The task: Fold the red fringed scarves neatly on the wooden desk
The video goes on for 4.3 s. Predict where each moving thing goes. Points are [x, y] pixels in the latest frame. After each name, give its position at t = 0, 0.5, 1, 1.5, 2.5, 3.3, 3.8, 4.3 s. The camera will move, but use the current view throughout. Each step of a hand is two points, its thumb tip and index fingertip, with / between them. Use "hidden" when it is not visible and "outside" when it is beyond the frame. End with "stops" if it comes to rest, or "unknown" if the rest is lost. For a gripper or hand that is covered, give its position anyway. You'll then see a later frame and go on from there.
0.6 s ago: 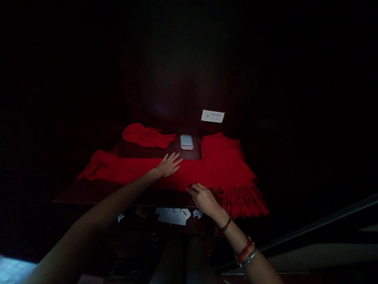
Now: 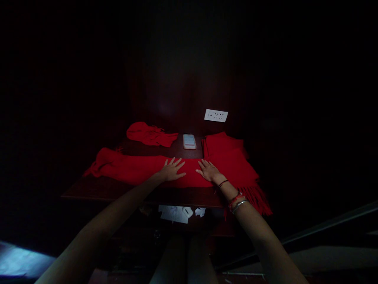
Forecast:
left hand: [186, 175]/[185, 163] [180, 174]/[180, 163] [145, 181]/[153, 179] [142, 180]/[146, 180] [130, 183]/[135, 183] [115, 180]/[125, 180] [140, 175]/[147, 175] [127, 186]/[138, 183]
right hand: [195, 170]/[198, 162] [196, 172]/[198, 163] [185, 189]/[181, 185] [179, 186]/[178, 186] [173, 189]/[171, 188] [177, 188]/[175, 189] [179, 192]/[173, 190] [164, 191]/[161, 187]

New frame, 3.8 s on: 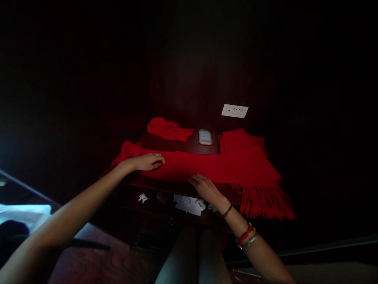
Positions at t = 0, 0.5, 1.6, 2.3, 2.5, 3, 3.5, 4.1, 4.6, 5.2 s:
left hand: [160, 165]/[165, 166] [149, 174]/[158, 172] [145, 172]/[150, 173] [166, 160]/[166, 153] [170, 170]/[174, 162] [148, 177]/[157, 175] [148, 171]/[150, 174] [143, 172]/[148, 175] [153, 170]/[160, 172] [171, 161]/[174, 152]
right hand: [194, 185]/[189, 182] [181, 182]/[178, 178] [181, 179]/[178, 180] [187, 184]/[177, 180] [191, 183]/[177, 179] [181, 181]/[176, 177] [171, 176]/[170, 177] [173, 175]/[169, 176] [177, 181]/[168, 179] [180, 182]/[170, 179]

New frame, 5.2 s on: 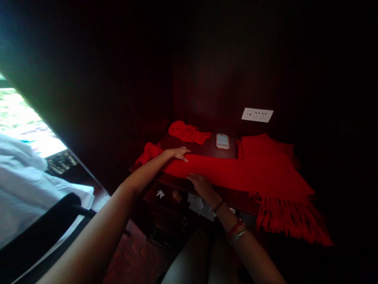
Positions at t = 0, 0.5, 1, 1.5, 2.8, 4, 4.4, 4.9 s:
left hand: [187, 162]/[191, 154] [182, 157]/[185, 154] [183, 155]/[182, 154] [173, 152]/[174, 151] [169, 175]/[169, 177] [180, 179]/[185, 180] [186, 180]/[191, 174] [191, 157]/[193, 155]
right hand: [194, 183]/[184, 178] [192, 183]/[186, 180] [183, 178]/[180, 178] [179, 178]/[178, 178] [203, 182]/[196, 177] [207, 186]/[205, 186] [202, 188]/[200, 183] [194, 182]/[193, 182]

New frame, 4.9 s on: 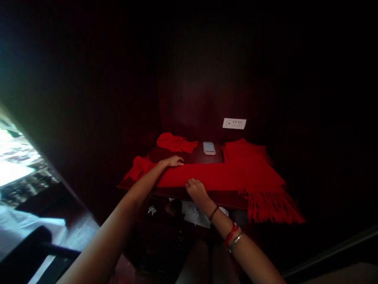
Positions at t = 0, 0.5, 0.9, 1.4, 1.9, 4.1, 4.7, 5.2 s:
long red fringed scarf: [201, 175] [200, 175] [203, 171] [236, 161] [243, 171] [229, 175] [232, 175] [227, 177]
left hand: [183, 165]/[183, 163] [185, 164]/[184, 165] [190, 156]/[190, 157] [241, 139]/[244, 139] [255, 154]/[257, 152] [208, 165]/[207, 161] [218, 176]/[223, 173] [209, 185]/[209, 179]
right hand: [188, 187]/[187, 188] [192, 189]/[191, 188] [197, 179]/[194, 177] [273, 164]/[261, 157] [284, 180]/[276, 177] [255, 184]/[250, 182] [254, 181]/[250, 179] [257, 180]/[254, 180]

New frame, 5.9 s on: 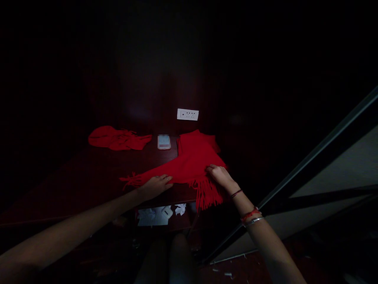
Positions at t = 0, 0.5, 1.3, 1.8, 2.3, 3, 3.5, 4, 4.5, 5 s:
left hand: [164, 186]/[173, 187] [151, 177]/[167, 176] [168, 157]/[166, 157] [153, 164]/[154, 159] [175, 178]/[178, 173] [152, 172]/[159, 172] [166, 184]/[176, 174] [170, 180]/[177, 177] [168, 183]/[181, 176] [169, 180]/[173, 180]
right hand: [210, 172]/[207, 172] [208, 174]/[206, 174] [193, 150]/[191, 149] [197, 148]/[196, 145] [191, 177]/[188, 173] [208, 171]/[203, 167] [222, 167]/[218, 165] [223, 169]/[221, 168] [224, 169]/[221, 166] [194, 177]/[193, 175]

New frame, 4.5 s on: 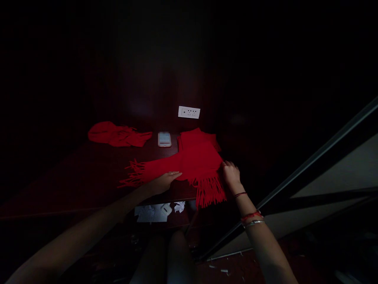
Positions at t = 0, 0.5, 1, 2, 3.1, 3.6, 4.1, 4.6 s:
left hand: [168, 181]/[182, 174] [169, 177]/[173, 178] [156, 180]/[165, 176] [153, 168]/[157, 169] unknown
right hand: [225, 168]/[221, 165] [195, 175]/[193, 173] [198, 177]/[193, 175] [199, 174]/[194, 170] [202, 168]/[200, 167] [199, 176]/[195, 172] [194, 165]/[193, 163] [197, 179]/[193, 175]

